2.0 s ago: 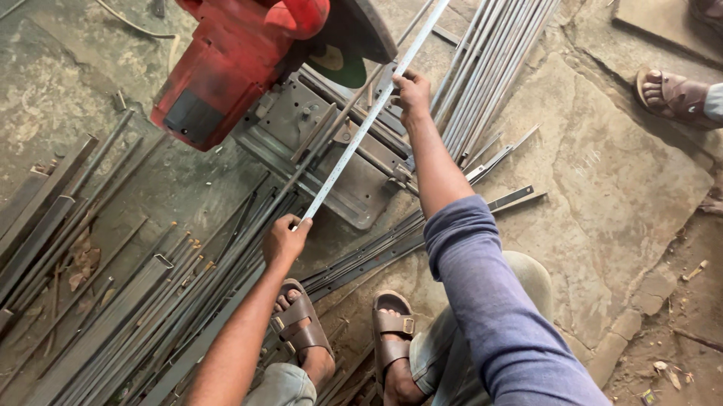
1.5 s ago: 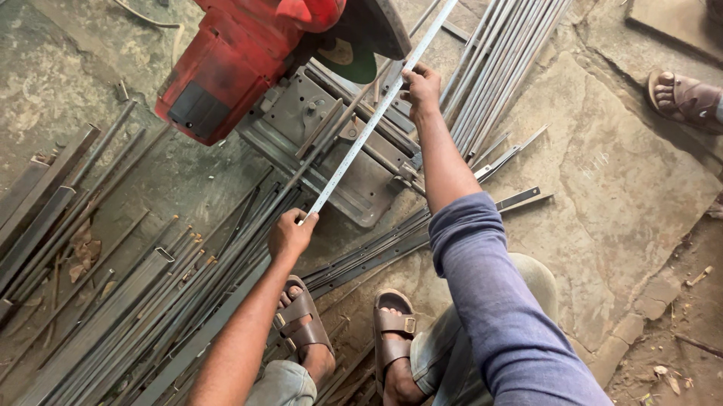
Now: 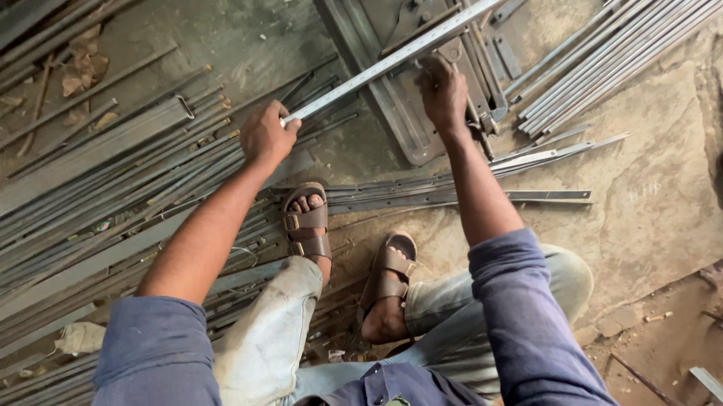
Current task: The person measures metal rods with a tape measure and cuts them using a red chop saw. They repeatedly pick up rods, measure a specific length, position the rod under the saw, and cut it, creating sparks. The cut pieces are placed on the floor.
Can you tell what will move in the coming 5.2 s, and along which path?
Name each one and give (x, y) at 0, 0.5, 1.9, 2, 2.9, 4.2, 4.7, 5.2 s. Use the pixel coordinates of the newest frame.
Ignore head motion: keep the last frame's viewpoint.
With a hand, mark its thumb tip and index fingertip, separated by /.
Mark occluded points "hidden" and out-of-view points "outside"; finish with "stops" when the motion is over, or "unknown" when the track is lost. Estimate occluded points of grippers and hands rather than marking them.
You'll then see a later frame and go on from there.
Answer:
white tape measure: (282, 122) (284, 123) (287, 123) (282, 125) (288, 139) (421, 126) (428, 131) (428, 131)
red chop saw: (407, 56) (407, 56) (407, 56) (407, 56) (407, 56) (407, 56) (432, 55) (460, 54)
left hand: (298, 121)/(283, 117) (298, 123)/(283, 119) (302, 123)/(286, 115) (300, 125)/(283, 108) (299, 127)/(290, 111) (222, 154)/(208, 161) (264, 126)/(249, 129) (288, 113)/(271, 113)
right hand: (423, 71)/(421, 60) (401, 74)/(400, 67) (423, 99)/(429, 95) (417, 93)/(418, 89) (468, 35)/(442, 44) (425, 113)/(444, 93) unknown

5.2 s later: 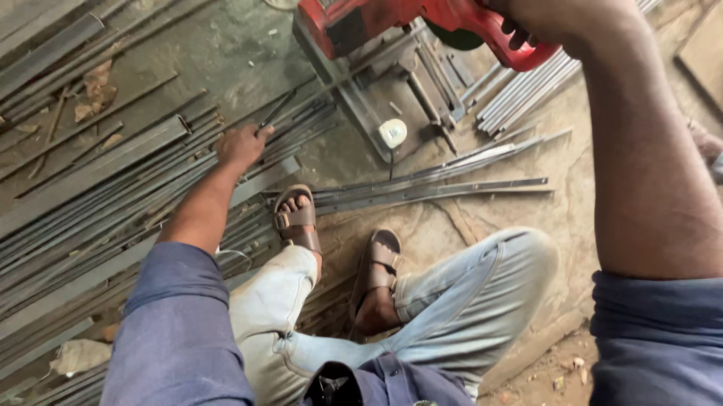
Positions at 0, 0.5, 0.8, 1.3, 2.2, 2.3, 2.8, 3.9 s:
red chop saw: (401, 23) (416, 78) (412, 97) (413, 101) (426, 99) (428, 99) (433, 89) (447, 29)
long metal rod: (339, 81) (317, 93) (318, 98) (316, 98) (320, 91) (322, 90) (314, 95) (305, 96)
right hand: outside/(494, 18) (492, 75)/(495, 76) (514, 97)/(519, 97) (518, 107)/(523, 106) (514, 116)/(519, 112) (514, 115)/(520, 111) (507, 99)/(514, 94) (474, 103)/(480, 73)

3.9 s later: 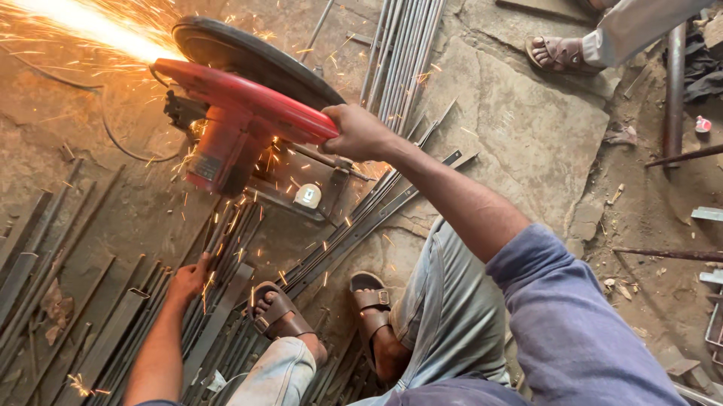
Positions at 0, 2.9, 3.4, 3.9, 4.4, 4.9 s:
white tape measure: (307, 196) (307, 196) (307, 196) (307, 196) (314, 204) (306, 224)
red chop saw: (249, 118) hidden hidden (207, 93) (202, 103) (202, 103)
long metal rod: (232, 209) (258, 196) (234, 179) (259, 171) stops
left hand: (211, 250)/(207, 271) (181, 332)/(168, 342) (193, 284)/(187, 294) (257, 265)/(237, 244) (223, 278)/(205, 257) (284, 274)/(277, 222)

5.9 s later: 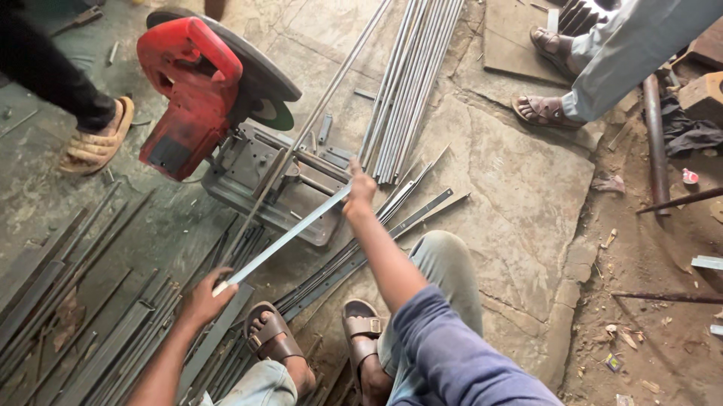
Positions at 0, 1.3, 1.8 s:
white tape measure: (221, 289) (188, 313) (125, 364)
left hand: (236, 287)/(228, 269) (209, 308)/(195, 301) (154, 367)/(145, 361)
right hand: (352, 160)/(354, 179) (333, 183)/(334, 193) (415, 121)/(412, 126)

